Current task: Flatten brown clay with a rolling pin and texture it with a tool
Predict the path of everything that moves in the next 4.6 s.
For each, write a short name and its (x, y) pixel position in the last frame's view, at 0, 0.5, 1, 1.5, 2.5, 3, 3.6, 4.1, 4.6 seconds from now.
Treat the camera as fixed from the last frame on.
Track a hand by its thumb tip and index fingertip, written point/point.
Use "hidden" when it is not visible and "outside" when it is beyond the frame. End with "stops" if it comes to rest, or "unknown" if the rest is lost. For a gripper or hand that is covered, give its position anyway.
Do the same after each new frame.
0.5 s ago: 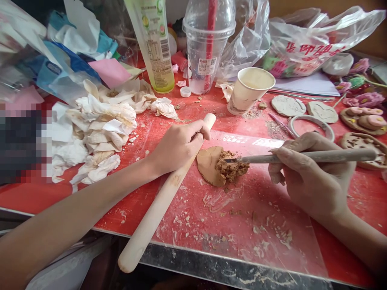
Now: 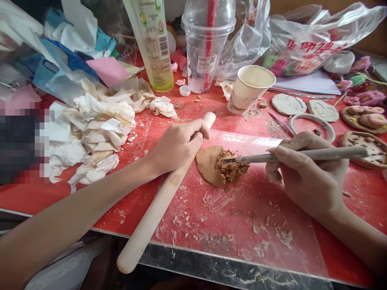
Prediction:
gray clay sculpting tool: (295, 156) (295, 154) (295, 149) (312, 150) (308, 164) (311, 160) (314, 155) (280, 144) (278, 141)
right hand: (278, 149)/(293, 161) (275, 148)/(288, 160) (277, 143)/(288, 154) (284, 145)/(300, 159) (286, 157)/(305, 168) unknown

